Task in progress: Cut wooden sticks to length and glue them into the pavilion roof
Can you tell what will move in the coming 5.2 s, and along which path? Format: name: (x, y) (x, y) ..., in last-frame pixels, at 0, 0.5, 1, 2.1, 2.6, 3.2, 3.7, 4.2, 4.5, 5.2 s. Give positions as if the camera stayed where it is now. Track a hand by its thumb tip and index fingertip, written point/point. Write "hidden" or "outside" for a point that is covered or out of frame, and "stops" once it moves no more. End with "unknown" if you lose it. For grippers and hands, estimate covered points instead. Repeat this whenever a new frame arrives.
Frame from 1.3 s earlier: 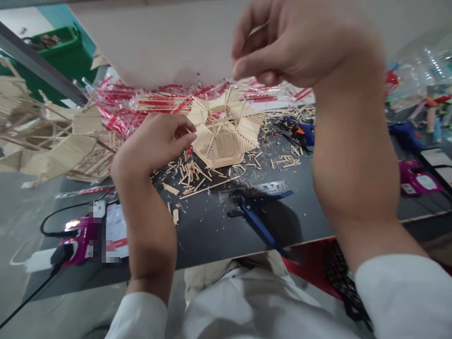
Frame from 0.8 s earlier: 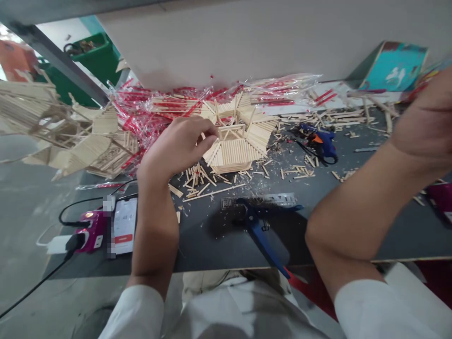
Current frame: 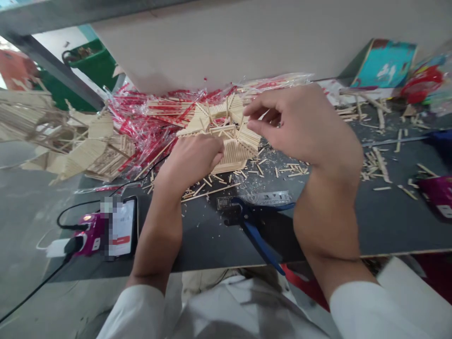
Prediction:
hexagonal wooden stick pavilion model: (223, 132) (218, 135) (218, 135) (214, 136) (222, 136) (222, 136) (221, 133) (217, 130) (216, 130) (214, 133)
right hand: (249, 123)/(240, 124) (247, 142)/(240, 139) (249, 146)/(244, 150) (243, 137)/(238, 145) (274, 109)/(278, 123) (257, 113)/(257, 105) (249, 130)/(249, 114) (246, 138)/(258, 143) (245, 130)/(251, 103) (247, 121)/(246, 109)

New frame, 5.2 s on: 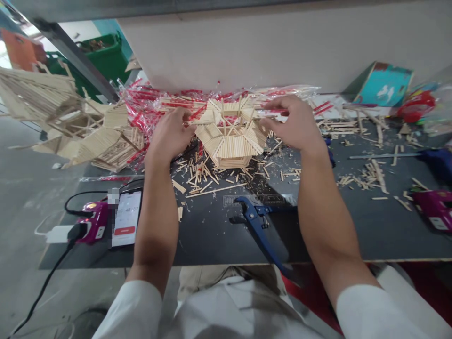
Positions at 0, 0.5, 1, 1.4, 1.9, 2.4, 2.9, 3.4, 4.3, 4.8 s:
blue hot glue gun: (328, 149) (328, 149) (328, 149) (328, 149) (328, 149) (328, 149) (328, 149) (328, 149) (328, 149) (316, 144)
left hand: (194, 128)/(194, 120) (223, 127)/(227, 122) (235, 133)/(236, 120) (241, 142)/(248, 117) (237, 143)/(253, 118) (244, 144)/(248, 109) (245, 146)/(245, 110) (244, 146)/(245, 110) (240, 142)/(249, 118) (240, 142)/(248, 117)
right hand: (262, 123)/(262, 112) (248, 128)/(244, 126) (245, 128)/(242, 130) (246, 129)/(242, 131) (242, 126)/(244, 133) (241, 124)/(244, 133) (241, 125)/(243, 132) (240, 123)/(242, 131) (290, 122)/(292, 118) (302, 150)/(321, 151)

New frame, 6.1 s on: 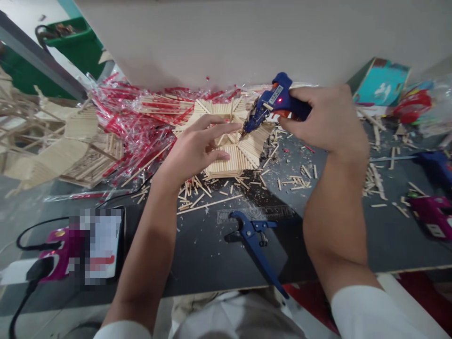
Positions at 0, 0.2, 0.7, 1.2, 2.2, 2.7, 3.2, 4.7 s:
blue hot glue gun: (274, 101) (271, 104) (272, 106) (270, 106) (275, 105) (275, 108) (335, 92) (435, 284)
left hand: (230, 154)/(240, 126) (231, 155)/(240, 126) (233, 156)/(241, 125) (233, 157)/(241, 127) (235, 158)/(241, 127) (237, 159)/(241, 127) (235, 158)/(240, 125) (224, 203)/(223, 191)
right hand: (281, 119)/(288, 118) (278, 120)/(284, 118) (279, 122)/(284, 121) (280, 120)/(286, 119) (274, 125)/(278, 117) (269, 127)/(279, 120) (312, 121)/(328, 110) (263, 217)/(258, 190)

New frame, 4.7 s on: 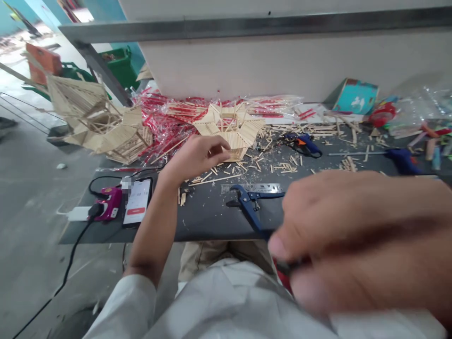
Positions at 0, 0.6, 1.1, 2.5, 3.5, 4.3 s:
clear plastic stencil ruler: (252, 188) (241, 186) (238, 181) (376, 72) (246, 128) (247, 127)
left hand: (228, 156)/(228, 152) (228, 192)/(224, 184) (227, 182)/(223, 178) (230, 110)/(221, 113) (221, 136)/(219, 133) (222, 130)/(219, 131)
right hand: (252, 166)/(251, 156) (248, 185)/(251, 181) (252, 183)/(253, 182) (294, 86)/(296, 91) (263, 135)/(270, 125) (264, 129)/(274, 122)

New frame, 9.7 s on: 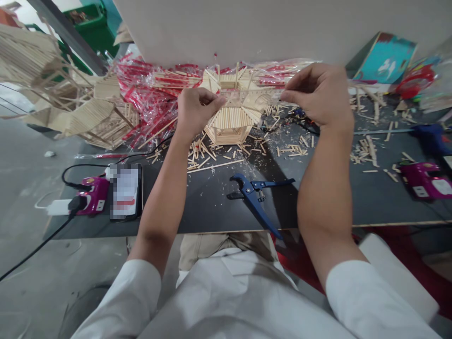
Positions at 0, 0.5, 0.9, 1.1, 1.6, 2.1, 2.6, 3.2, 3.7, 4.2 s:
clear plastic stencil ruler: (252, 97) (260, 89) (217, 178) (185, 178) (189, 180) (193, 181) (223, 190) (235, 185) (236, 188) (228, 190)
short wooden stick piece: hidden hidden hidden hidden hidden hidden (222, 156) (224, 152) (226, 147) (220, 157)
left hand: (232, 96)/(216, 104) (224, 78)/(215, 87) (178, 118)/(183, 130) (160, 115)/(171, 128) unknown
right hand: (271, 100)/(287, 92) (288, 104)/(305, 91) (244, 160)/(247, 161) (233, 163)/(232, 163) (244, 161)/(245, 164) (218, 167)/(211, 158) (230, 159)/(226, 158) (242, 161)/(231, 155) (224, 159)/(229, 161) (218, 166)/(224, 169)

